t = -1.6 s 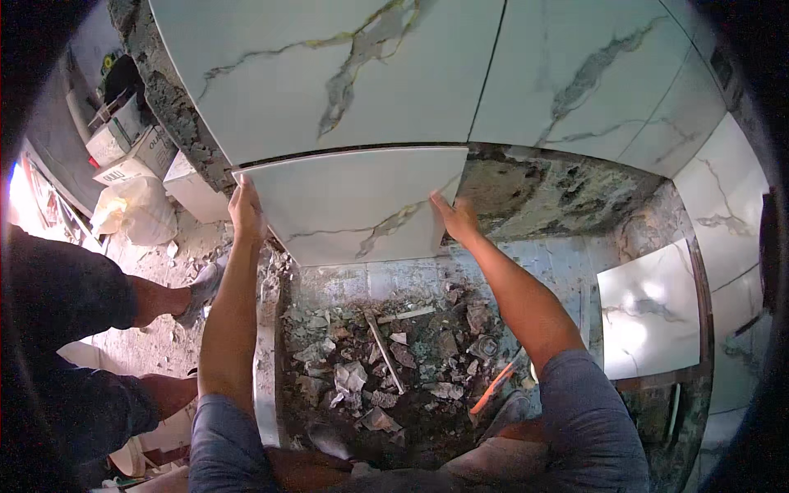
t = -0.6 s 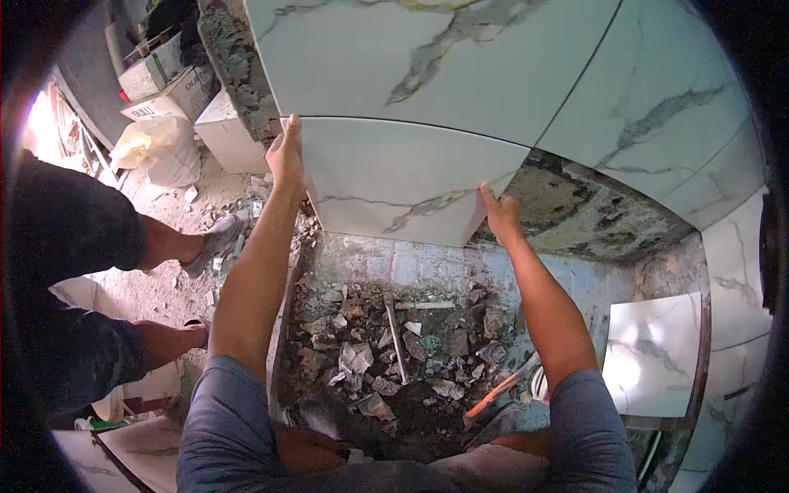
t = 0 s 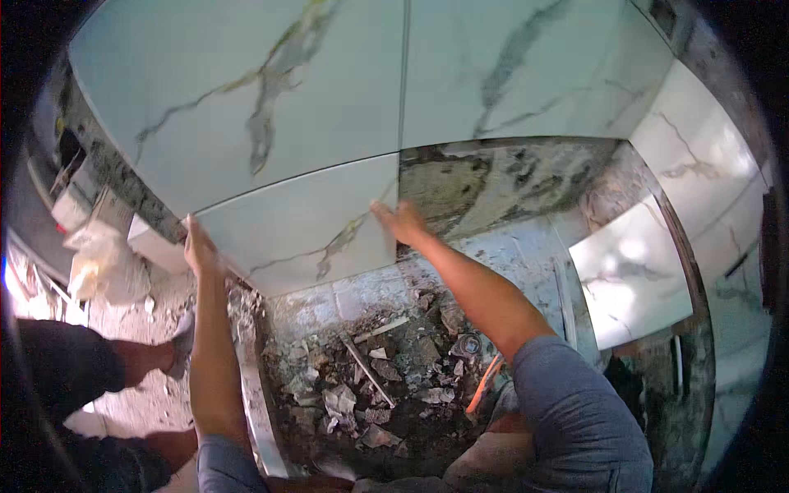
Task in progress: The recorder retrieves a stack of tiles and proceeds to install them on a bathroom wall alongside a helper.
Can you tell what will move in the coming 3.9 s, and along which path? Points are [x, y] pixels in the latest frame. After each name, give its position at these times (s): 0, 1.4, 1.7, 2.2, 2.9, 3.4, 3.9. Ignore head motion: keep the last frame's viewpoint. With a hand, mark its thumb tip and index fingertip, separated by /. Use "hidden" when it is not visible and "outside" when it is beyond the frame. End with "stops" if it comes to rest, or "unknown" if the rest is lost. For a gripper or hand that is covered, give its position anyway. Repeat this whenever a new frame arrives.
white marble-look tile: [314, 224] [310, 233] [304, 241] [570, 283] [641, 285] [646, 287] [647, 291]
white marble-look tile: [631, 276] [631, 276] [631, 276] [631, 276] [631, 276] [644, 282] [628, 292]
left hand: [191, 219]/[201, 219] [200, 225]/[209, 229] [191, 245]/[192, 240] [413, 163]/[419, 169] [643, 189]/[632, 199] [662, 262]/[672, 241] [662, 286]/[672, 254]
right hand: [373, 207]/[385, 213] [380, 205]/[385, 209] [373, 236]/[393, 215] [610, 322]/[609, 313] [643, 340]/[645, 343] [648, 329]/[646, 333] [641, 349]/[641, 355]

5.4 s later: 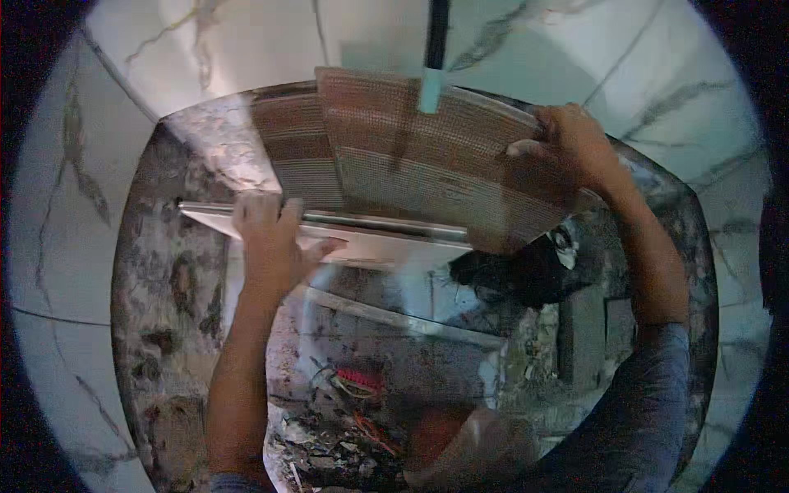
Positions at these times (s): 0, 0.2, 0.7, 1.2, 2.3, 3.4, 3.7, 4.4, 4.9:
white marble-look tile: [345, 248] [348, 235] [347, 209] [329, 212] [313, 224] [315, 202] stops
white marble-look tile: [351, 222] [355, 201] [347, 140] [336, 135] [341, 132] hidden hidden hidden hidden
marble-look tile with brown ribbed back: [444, 160] [549, 180] [634, 292] [512, 339] [381, 356] [259, 484] [240, 465] outside outside
left hand: [340, 245]/[299, 207] [338, 230]/[300, 190] [331, 177]/[299, 138] [315, 185]/[283, 141] [312, 185]/[286, 146] [254, 462]/[248, 437] [267, 487]/[249, 461] outside outside
right hand: [515, 153]/[533, 128] [605, 178]/[618, 158] [674, 292]/[691, 273] [599, 366]/[620, 346] [515, 372]/[542, 347] [382, 450]/[368, 461] [368, 393]/[352, 346] [228, 435]/[222, 436] [227, 466]/[219, 458]

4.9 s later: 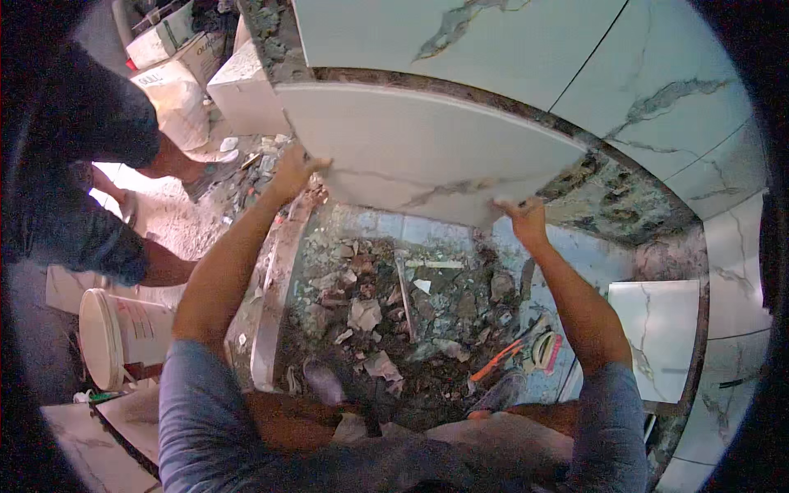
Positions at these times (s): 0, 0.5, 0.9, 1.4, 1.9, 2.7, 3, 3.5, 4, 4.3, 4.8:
marble-look tile with brown ribbed back: [425, 154] [419, 284] [413, 260] [426, 153] [419, 145] [422, 144] [423, 144] [425, 139] [427, 147] [413, 159] [407, 157]
left hand: [325, 164]/[318, 159] [315, 267]/[319, 246] [321, 232]/[320, 220] [336, 155]/[333, 144] [326, 148]/[325, 141] [340, 146]/[336, 135] [339, 148]/[338, 134] [340, 144]/[337, 132] [306, 101]/[324, 102] [333, 67]/[335, 75] [337, 65]/[340, 72]
right hand: [502, 210]/[506, 202] [515, 283]/[516, 268] [511, 263]/[510, 248] [494, 193]/[502, 192] [481, 181]/[494, 186] [491, 184]/[501, 186] [493, 186]/[503, 187] [493, 181]/[502, 180] [502, 190]/[510, 185] [506, 199]/[517, 187] [509, 210]/[516, 203]

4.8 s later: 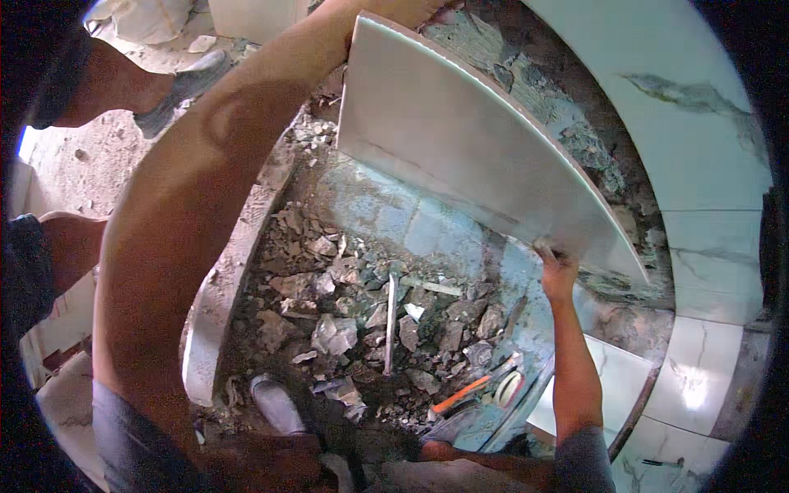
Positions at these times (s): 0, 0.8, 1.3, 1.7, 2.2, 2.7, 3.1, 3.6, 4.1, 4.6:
marble-look tile with brown ribbed back: [469, 150] [490, 123] [490, 118] [499, 122] [501, 125] [511, 138] [504, 132] [494, 131] [503, 134] [504, 137]
right hand: [534, 247]/[544, 241] [543, 227]/[550, 219] [548, 217]/[554, 209] [544, 217]/[549, 211] [537, 216]/[540, 217] [530, 210]/[536, 211] [525, 208]/[536, 222] [533, 206]/[538, 207] [529, 206]/[538, 210] [549, 198]/[556, 200]

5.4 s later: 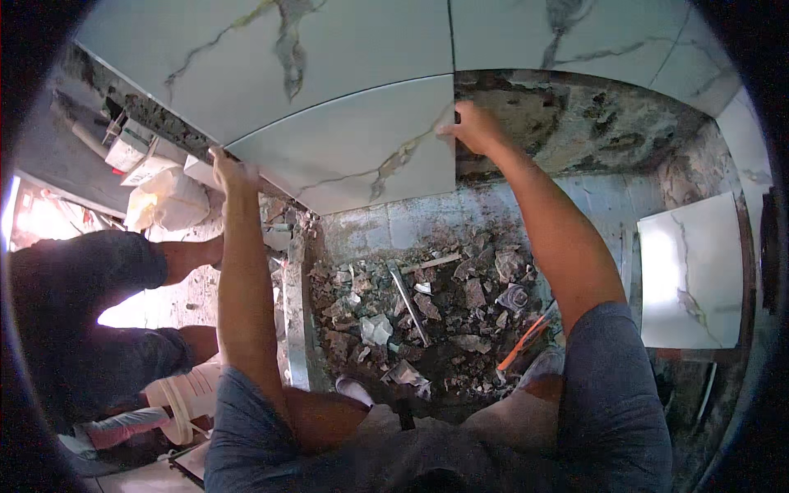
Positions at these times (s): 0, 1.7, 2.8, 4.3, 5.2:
long aluminium straightedge: [625, 265] [625, 265] hidden [451, 57] [375, 77]
left hand: [214, 143]/[227, 131] [235, 144]/[233, 142] [289, 134]/[217, 142] stops
right hand: [438, 132]/[446, 116] [440, 129]/[450, 117] [458, 135]/[471, 119] [431, 175]/[429, 163] [387, 147]/[410, 141]

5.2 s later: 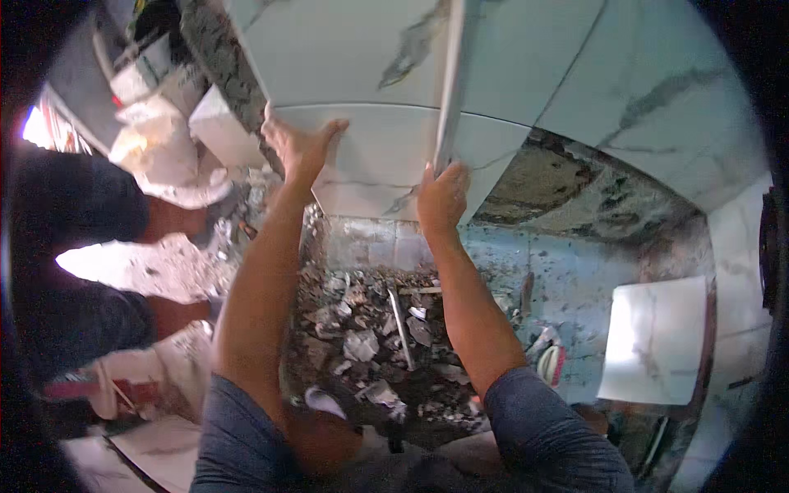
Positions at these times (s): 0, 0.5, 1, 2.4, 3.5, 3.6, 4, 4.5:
marble-look tile with brown ribbed back: [394, 163] [346, 147] [333, 138] [378, 230] [397, 210] [398, 218] [455, 238] [433, 292]
long aluminium straightedge: [449, 99] [486, 118] [502, 133] [631, 307] [593, 360] [619, 348] stops
left hand: [342, 125]/[268, 101] [358, 124]/[276, 99] [358, 119]/[280, 98] [285, 249]/[257, 231] [290, 200]/[300, 175] [305, 214]/[309, 194] [357, 204]/[356, 181] [366, 246]/[353, 230]
right hand: [429, 167]/[451, 169] [449, 167]/[490, 175] [465, 165]/[505, 171] [582, 312]/[595, 313] [565, 363]/[580, 353] [554, 326]/[572, 309] [492, 267]/[505, 236] [498, 323]/[509, 314]

